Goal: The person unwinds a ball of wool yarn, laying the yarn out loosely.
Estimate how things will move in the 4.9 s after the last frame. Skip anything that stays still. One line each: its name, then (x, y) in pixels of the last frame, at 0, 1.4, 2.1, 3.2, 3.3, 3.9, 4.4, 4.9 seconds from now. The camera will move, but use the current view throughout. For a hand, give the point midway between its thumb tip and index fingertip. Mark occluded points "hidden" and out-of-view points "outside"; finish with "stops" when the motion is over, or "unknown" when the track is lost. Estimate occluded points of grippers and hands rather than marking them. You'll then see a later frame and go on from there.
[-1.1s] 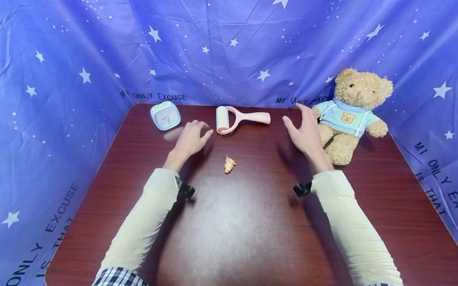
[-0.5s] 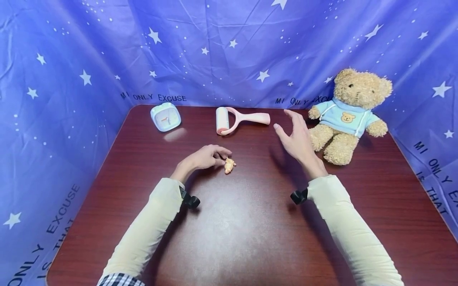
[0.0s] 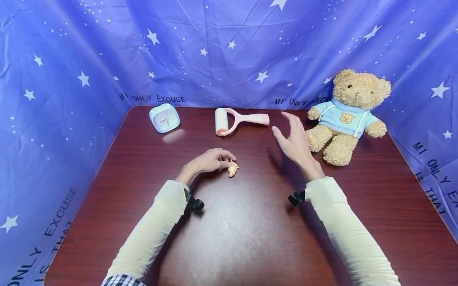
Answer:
small peach yarn bundle: (233, 169) (236, 156) (228, 139) (207, 140) (207, 140) (202, 138) (212, 142) (218, 143)
left hand: (236, 163) (237, 150) (226, 137) (205, 139) (203, 138) (199, 137) (209, 140) (216, 141)
right hand: (282, 119) (241, 143) (250, 143) (304, 133) (308, 134) (320, 140) (304, 157) (304, 155)

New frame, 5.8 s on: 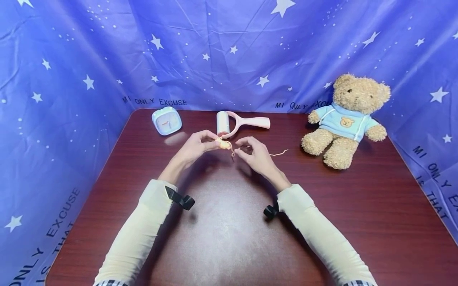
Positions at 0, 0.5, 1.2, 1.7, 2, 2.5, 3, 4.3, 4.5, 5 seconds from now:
small peach yarn bundle: (225, 145) (224, 142) (218, 139) (215, 138) (213, 138) (211, 138) (208, 138) (205, 137) (207, 138) (213, 140)
left hand: (223, 142) (221, 140) (215, 137) (212, 137) (210, 136) (207, 137) (205, 137) (201, 136) (203, 136) (209, 138)
right hand: (240, 148) (237, 147) (257, 143) (274, 140) (283, 140) (300, 138) (317, 138) (331, 147) (319, 153) (302, 163)

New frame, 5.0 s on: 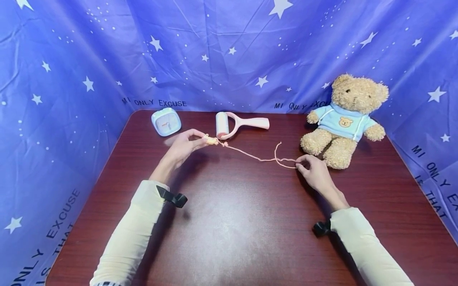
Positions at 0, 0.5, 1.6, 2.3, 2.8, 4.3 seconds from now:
right hand: (301, 163) (290, 151) (227, 146) (251, 141) (270, 137) (315, 134)

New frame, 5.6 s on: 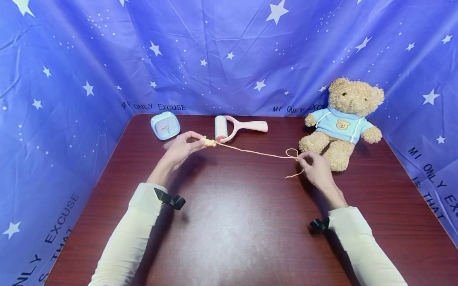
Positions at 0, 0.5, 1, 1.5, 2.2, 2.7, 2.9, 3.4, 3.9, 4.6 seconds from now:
right hand: (304, 157) (295, 164) (272, 151) (232, 150) (234, 148) (245, 151) (254, 146) (272, 144) (290, 140) (306, 140)

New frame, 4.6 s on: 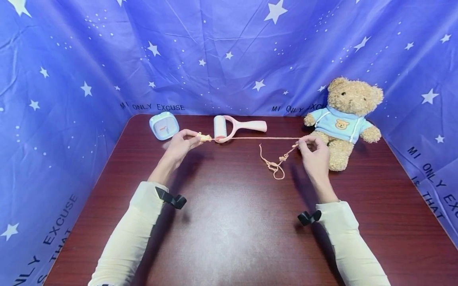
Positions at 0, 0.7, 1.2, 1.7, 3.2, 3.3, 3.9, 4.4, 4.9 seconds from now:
small peach yarn bundle: (205, 137) (203, 136) (203, 136) (202, 135) (212, 139) (212, 139) (218, 138) stops
left hand: (201, 137) (200, 135) (200, 135) (198, 134) (209, 138) (209, 137) (215, 136) stops
right hand: (305, 140) (318, 142) (327, 143) (330, 145) (296, 158) (291, 154) (234, 149) (219, 152) (241, 142)

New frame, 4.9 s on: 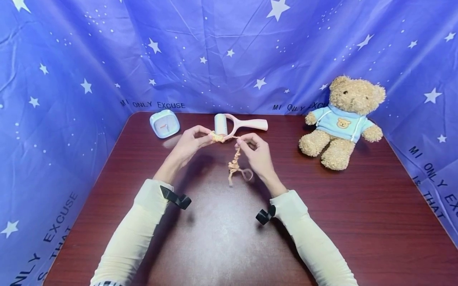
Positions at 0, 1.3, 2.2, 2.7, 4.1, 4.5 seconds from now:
small peach yarn bundle: (218, 138) (214, 135) (209, 134) (208, 133) (212, 136) (215, 138)
left hand: (214, 136) (210, 133) (206, 133) (205, 133) (209, 134) (213, 137)
right hand: (242, 141) (282, 138) (305, 136) (315, 136) (301, 153) (293, 160)

